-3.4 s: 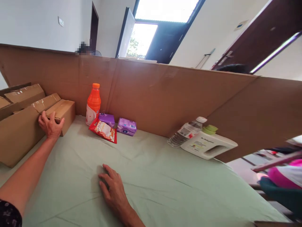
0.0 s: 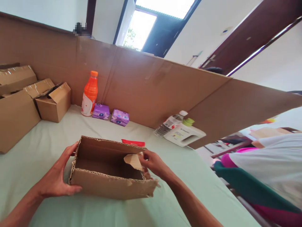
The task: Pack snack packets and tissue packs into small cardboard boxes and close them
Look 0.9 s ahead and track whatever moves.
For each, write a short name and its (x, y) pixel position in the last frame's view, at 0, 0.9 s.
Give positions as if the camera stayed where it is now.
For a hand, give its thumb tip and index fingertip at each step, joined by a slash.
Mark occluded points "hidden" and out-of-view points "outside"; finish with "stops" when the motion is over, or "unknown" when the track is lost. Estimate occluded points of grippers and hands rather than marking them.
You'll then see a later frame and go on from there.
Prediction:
red and white snack packet: (134, 144) (88, 164)
right hand: (141, 157)/(144, 159) (105, 170)/(105, 179)

